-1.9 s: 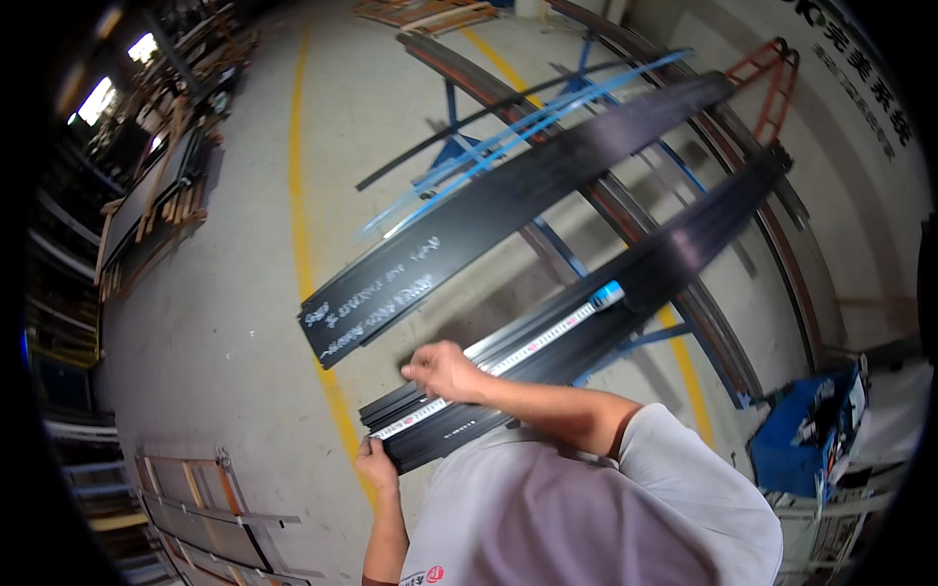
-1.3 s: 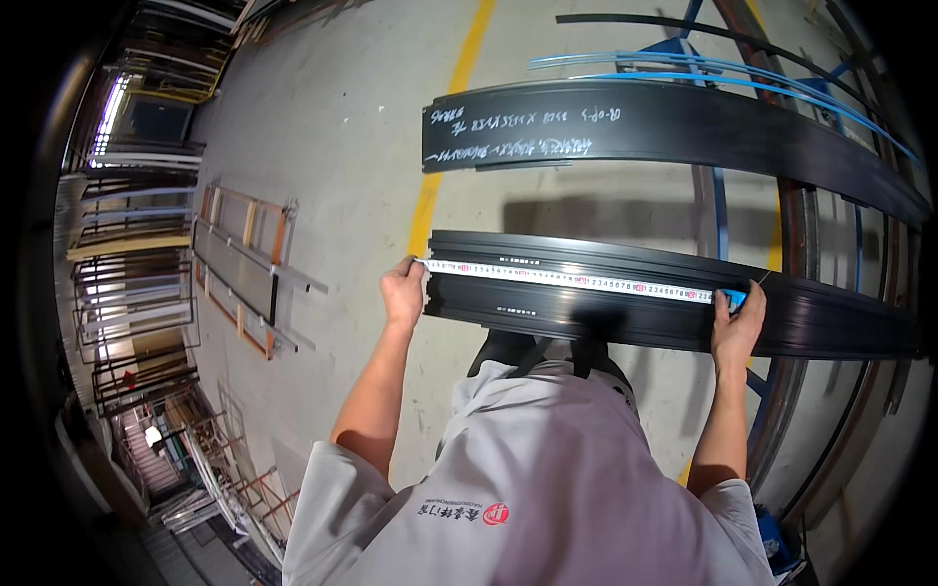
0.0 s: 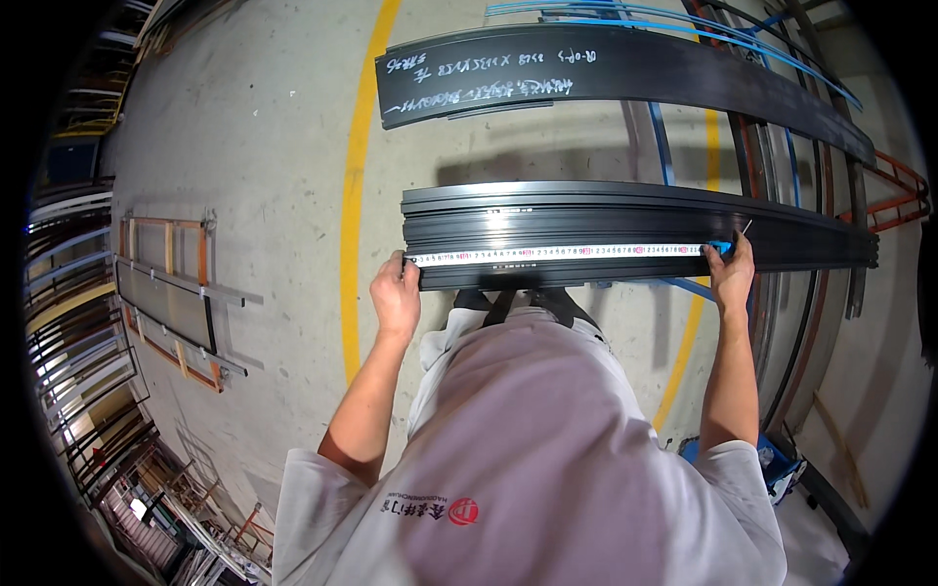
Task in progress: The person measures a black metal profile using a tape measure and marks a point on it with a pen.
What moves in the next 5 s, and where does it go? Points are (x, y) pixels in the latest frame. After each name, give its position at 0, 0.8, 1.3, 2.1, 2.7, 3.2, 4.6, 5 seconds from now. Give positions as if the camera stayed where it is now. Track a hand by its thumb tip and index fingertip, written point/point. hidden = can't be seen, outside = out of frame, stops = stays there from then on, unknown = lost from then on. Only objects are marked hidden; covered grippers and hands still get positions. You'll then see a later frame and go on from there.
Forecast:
thin marking pen: (746, 229) (681, 272) (538, 283) (534, 285) (526, 271) (518, 274) hidden hidden
left hand: (410, 263)/(402, 253) (438, 278)/(426, 260) (492, 299)/(496, 271) (498, 302)/(498, 271) (496, 299)/(498, 271) (495, 289)/(498, 271) (493, 304)/(499, 275) (495, 302)/(503, 275)
right hand: (711, 248)/(737, 232) (683, 272)/(683, 261) (548, 292)/(542, 291) (543, 284)/(539, 284) (536, 271)/(536, 271) (528, 279)/(526, 276) (537, 288)/(535, 278) (538, 289)/(534, 276)

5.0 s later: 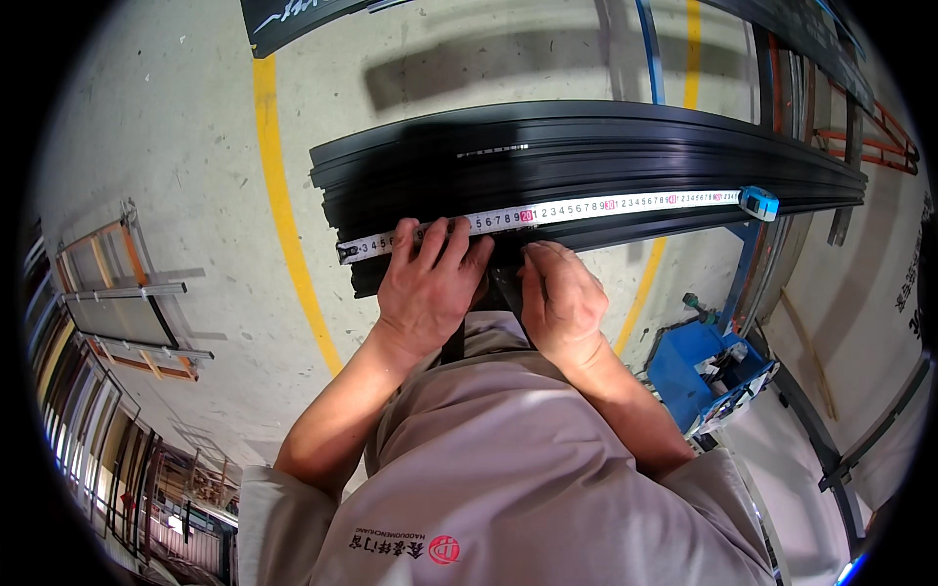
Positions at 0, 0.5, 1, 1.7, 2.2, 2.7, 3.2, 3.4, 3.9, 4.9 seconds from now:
thin marking pen: hidden hidden hidden hidden hidden hidden hidden (528, 229) (518, 239) (506, 268)
right hand: (539, 258)/(535, 246) (534, 260)/(533, 247) (532, 252)/(526, 251) (536, 253)/(517, 254) (551, 253)/(529, 253) (535, 261)/(545, 259) (528, 263)/(540, 253) (533, 230)/(540, 243) (544, 233)/(525, 231) (523, 260)/(523, 259)

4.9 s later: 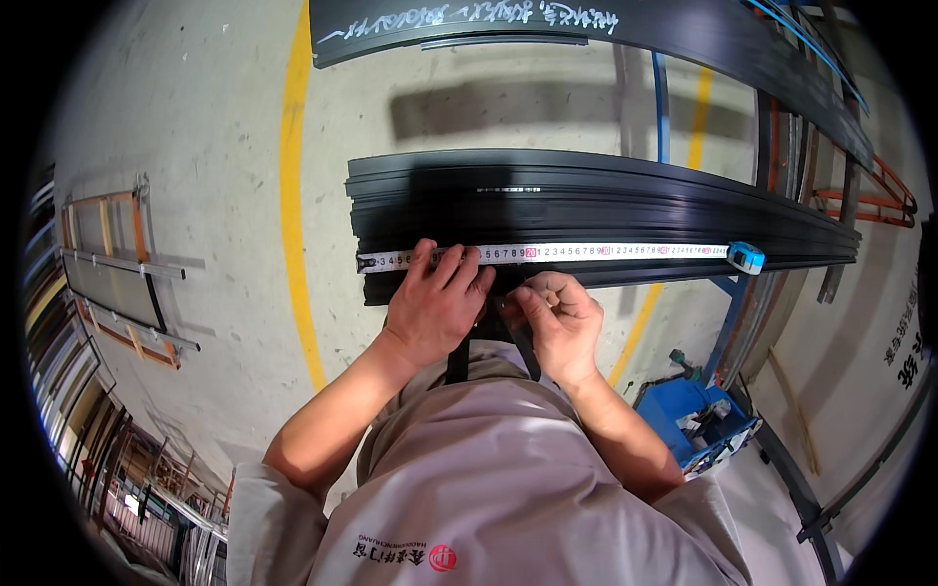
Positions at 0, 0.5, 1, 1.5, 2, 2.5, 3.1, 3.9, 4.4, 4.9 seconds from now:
thin marking pen: (507, 297) (506, 299) (504, 300) (501, 301) (503, 297) (511, 291) (519, 279) stops
right hand: (524, 292)/(523, 292) (548, 290)/(530, 287) (523, 299)/(521, 292) (524, 297)/(519, 286) (527, 292)/(518, 286) (524, 287)/(519, 282) (534, 280)/(526, 277) (535, 278)/(525, 280) (533, 275)/(527, 278) (528, 290)/(528, 283)

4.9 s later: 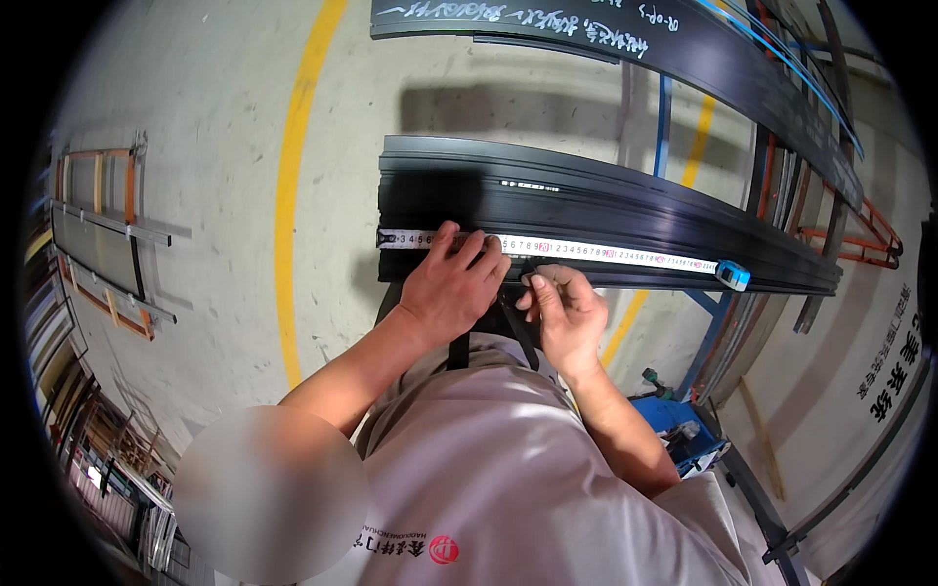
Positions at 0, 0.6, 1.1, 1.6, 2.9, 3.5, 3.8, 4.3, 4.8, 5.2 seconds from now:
blue tape measure with white blade: (567, 251) (566, 253) (564, 254) (564, 255) (573, 253) (574, 253) (572, 252) (570, 252) (571, 251) (527, 243)
right hand: (534, 283)/(535, 277) (535, 282)/(538, 271) (536, 284)/(537, 271) (537, 284)/(537, 271) (522, 286)/(528, 273) (525, 286)/(530, 273) (525, 291)/(517, 276) (524, 268)/(516, 277) (537, 268)/(529, 270) (557, 288)/(559, 277)

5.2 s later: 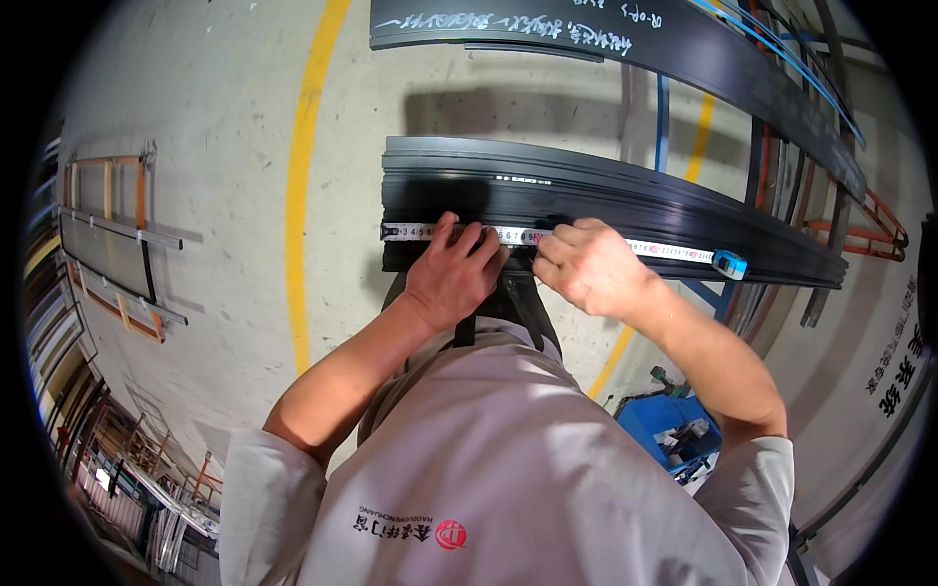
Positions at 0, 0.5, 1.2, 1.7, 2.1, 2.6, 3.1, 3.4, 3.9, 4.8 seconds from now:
blue tape measure with white blade: (525, 236) (565, 237) (532, 241) (550, 232) (551, 234) (550, 233) (548, 234) (570, 230) (591, 232) (590, 226)
left hand: (491, 273)/(499, 252) (496, 270)/(504, 248) (449, 262)/(440, 232) (411, 233)/(416, 227) (412, 235)/(418, 228) (410, 236)/(420, 226) (411, 235)/(419, 226) (408, 233)/(418, 225) (407, 228)/(415, 221) (415, 218)/(422, 212)
right hand: (553, 277)/(555, 266) (535, 266)/(551, 274) (545, 275)/(539, 258) (552, 269)/(544, 255) (543, 270)/(540, 258) (547, 262)/(545, 252) (546, 261)/(546, 252) (534, 278)/(533, 268) (515, 268)/(520, 259) (512, 241)/(506, 240)

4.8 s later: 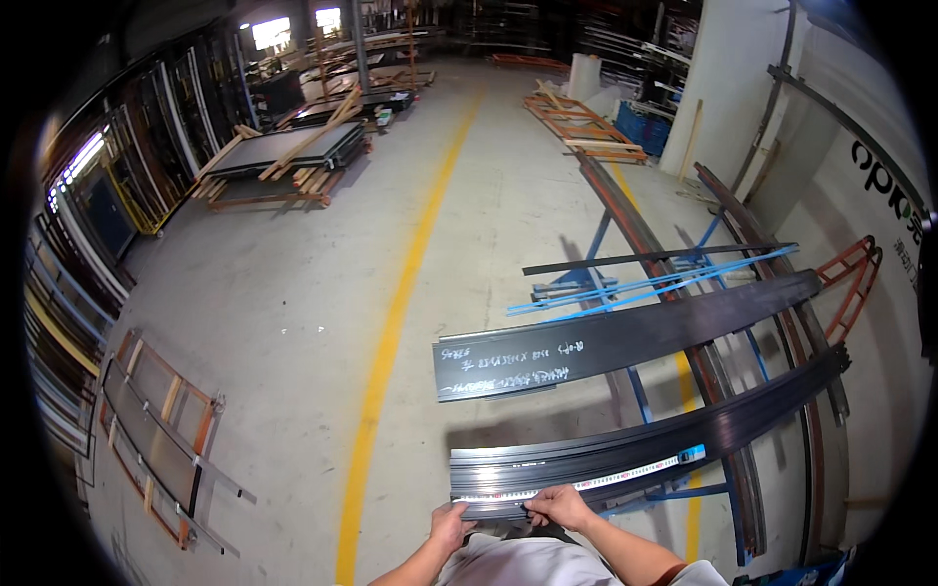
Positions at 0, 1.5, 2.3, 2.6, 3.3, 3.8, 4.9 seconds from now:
blue tape measure with white blade: (586, 485) (570, 482) (518, 487) (506, 491) (515, 493) (515, 492) (523, 489)
right hand: (531, 505)/(528, 507) (535, 490)/(545, 499) (541, 508)/(551, 510) (548, 496)/(553, 509) (544, 511)/(554, 505) (542, 503)/(558, 502) (538, 504)/(548, 516)

